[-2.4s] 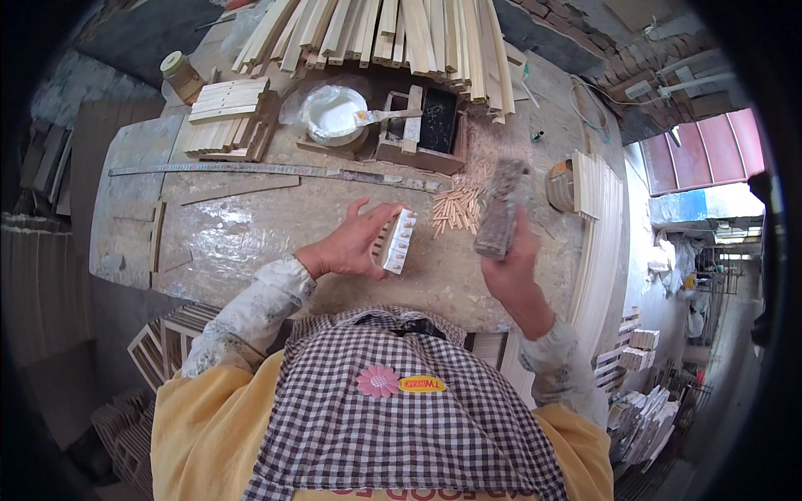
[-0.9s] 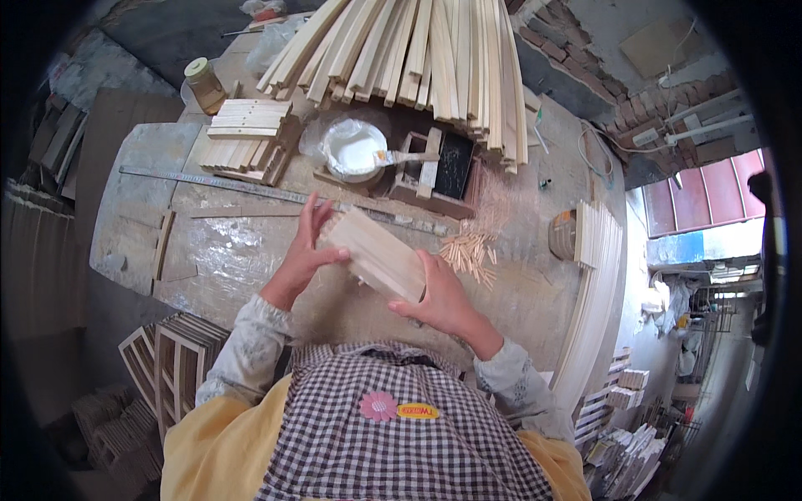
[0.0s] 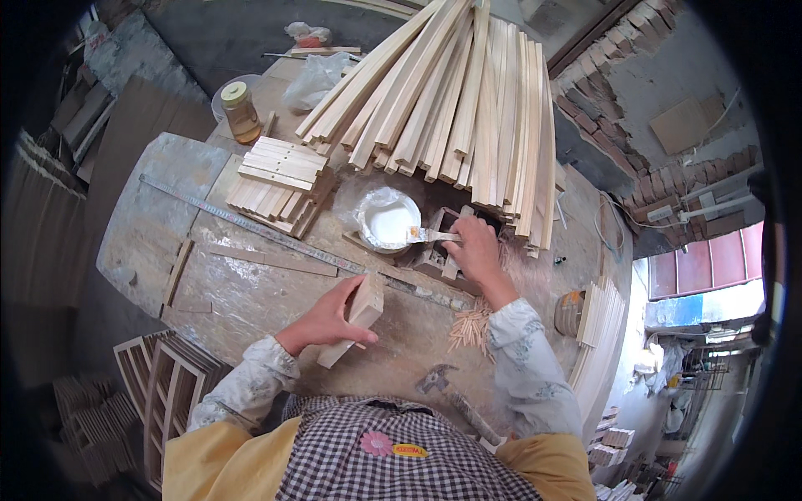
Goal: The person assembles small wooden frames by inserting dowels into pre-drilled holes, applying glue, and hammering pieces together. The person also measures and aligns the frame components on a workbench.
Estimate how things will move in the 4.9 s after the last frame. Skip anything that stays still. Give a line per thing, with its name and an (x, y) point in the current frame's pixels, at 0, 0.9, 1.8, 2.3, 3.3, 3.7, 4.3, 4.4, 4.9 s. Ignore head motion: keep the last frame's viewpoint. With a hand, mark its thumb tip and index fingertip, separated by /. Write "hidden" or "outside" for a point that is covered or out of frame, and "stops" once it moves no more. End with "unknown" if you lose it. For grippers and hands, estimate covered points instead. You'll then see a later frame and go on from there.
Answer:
bundle of short wooden slats: (356, 316) (357, 285) (364, 282) (365, 285) (353, 303) (360, 313) (387, 344) (398, 351) (424, 373)
wooden-handled glue brush: (434, 235) (420, 223) (423, 285) (425, 309) (440, 233) stops
small wooden dowel: hidden hidden hidden hidden hidden hidden (484, 349) (487, 348) (455, 350)
left hand: (374, 339)/(364, 276) (378, 297)/(358, 246) (377, 319)/(370, 250) (378, 316)/(369, 252) (362, 341)/(363, 270) (366, 349)/(366, 280) (390, 382)/(400, 310) (400, 389)/(410, 318) (414, 406)/(439, 339)
right hand: (446, 248)/(454, 234) (425, 212)/(415, 220) (436, 270)/(420, 276) (432, 309)/(422, 300) (468, 309)/(472, 314) (502, 368)/(508, 364) (481, 356)/(490, 349) (482, 353)/(489, 346) (467, 351)/(463, 350)

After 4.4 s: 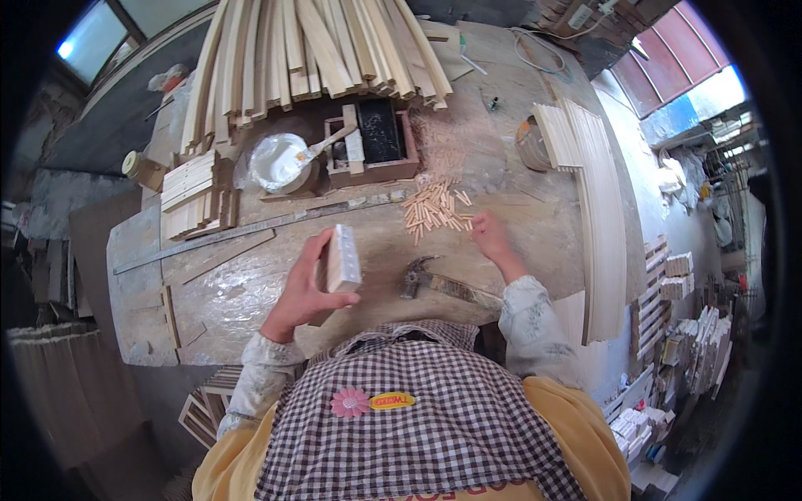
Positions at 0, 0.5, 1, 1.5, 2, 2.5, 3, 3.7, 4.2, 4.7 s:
bundle of short wooden slats: (337, 267) (371, 275) (366, 279) (365, 283) (359, 251) (429, 310) (555, 420) (604, 443) (621, 440) (652, 401)
small wooden dowel: (469, 224) (388, 235) (394, 245) (392, 251) (365, 207) (454, 272) (577, 404) (616, 434) (641, 411) (660, 389)
left hand: (358, 303)/(335, 231) (385, 314)/(364, 233) (385, 311)/(372, 241) (381, 313)/(374, 248) (371, 280)/(353, 215) (430, 340)/(438, 277) (539, 435)/(571, 404) (592, 453)/(617, 432) (613, 451)/(627, 429) (647, 412)/(657, 391)
right hand: (466, 232)/(470, 222) (399, 230)/(399, 231) (401, 237)/(407, 243) (399, 247)/(406, 249) (473, 333)/(484, 324) (478, 385)/(491, 376) (528, 459)/(537, 456) outside (560, 492)/(564, 493) (590, 449)/(591, 448)

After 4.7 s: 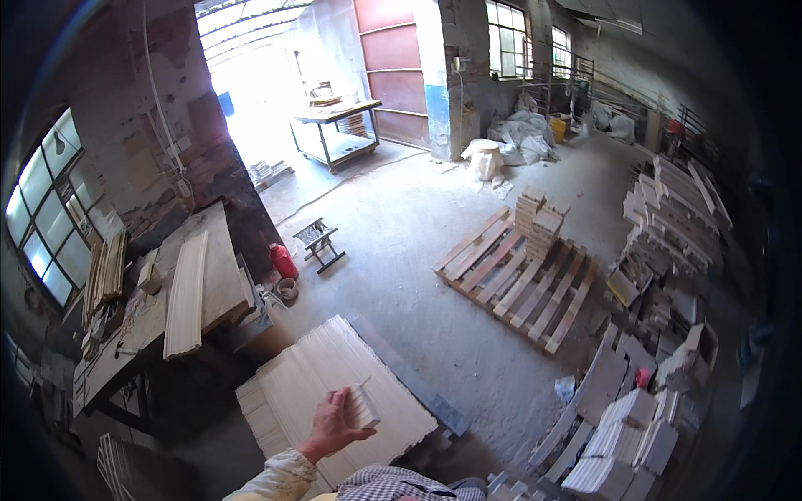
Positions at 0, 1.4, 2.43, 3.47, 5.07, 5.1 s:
bundle of short wooden slats: (360, 408) (343, 253) (313, 172) (285, 154) (242, 146) (242, 147)
small wooden dowel: (366, 381) (330, 241) (304, 167) (278, 153) (239, 145) (239, 145)
left hand: (373, 433)/(346, 388) (366, 250)/(325, 254) (326, 171)/(302, 173) (294, 154)/(278, 155) (247, 146)/(237, 147) (246, 147)/(237, 147)
right hand: outside (506, 287)/(507, 282) (443, 205)/(445, 207) (374, 166)/(375, 166) (298, 158)/(301, 159) (297, 158)/(299, 158)

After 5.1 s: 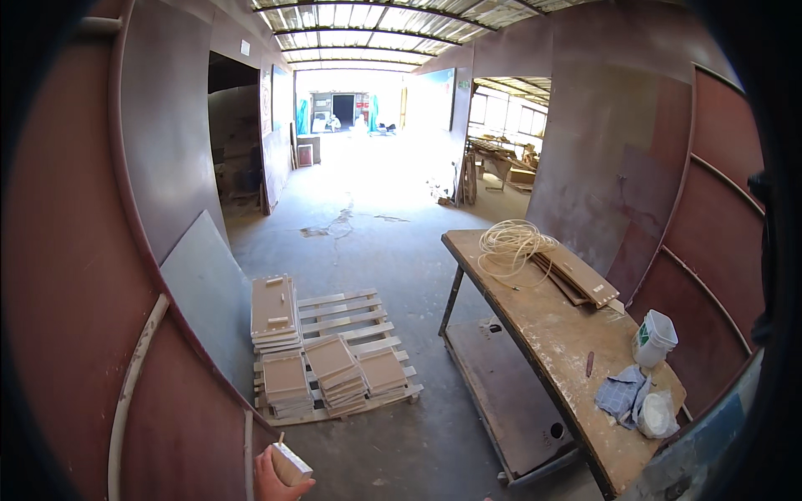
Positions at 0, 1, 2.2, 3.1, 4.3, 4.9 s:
bundle of short wooden slats: (289, 466) (319, 442) (315, 437) (330, 434) (290, 440) (299, 440)
small wooden dowel: (281, 437) (316, 414) (312, 408) (330, 406) (284, 412) (294, 413)
left hand: (313, 485)/(269, 448) (340, 462)/(304, 424) (334, 457)/(300, 418) (347, 455)/(315, 414) (312, 457)/(273, 420) (319, 460)/(283, 422)
right hand: outside outside/(469, 499) outside outside (383, 205)/(427, 90) (376, 320)/(360, 250)

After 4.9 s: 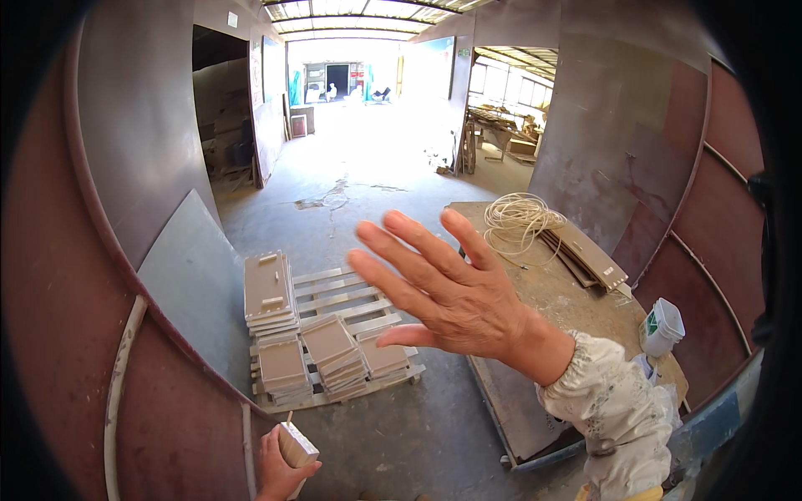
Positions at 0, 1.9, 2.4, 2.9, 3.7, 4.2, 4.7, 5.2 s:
bundle of short wooden slats: (297, 447) (295, 453) (281, 453) (292, 446) (309, 441) (294, 437) (324, 429) (381, 462)
small wooden dowel: (289, 417) (284, 424) (268, 424) (282, 417) (304, 411) (287, 407) (325, 400) (390, 434)
left hand: (319, 467)/(279, 428) (318, 471)/(272, 434) (305, 470)/(258, 436) (316, 465)/(272, 429) (332, 461)/(290, 421) (316, 458)/(275, 420) (345, 451)/(312, 410) (395, 486)/(372, 440)

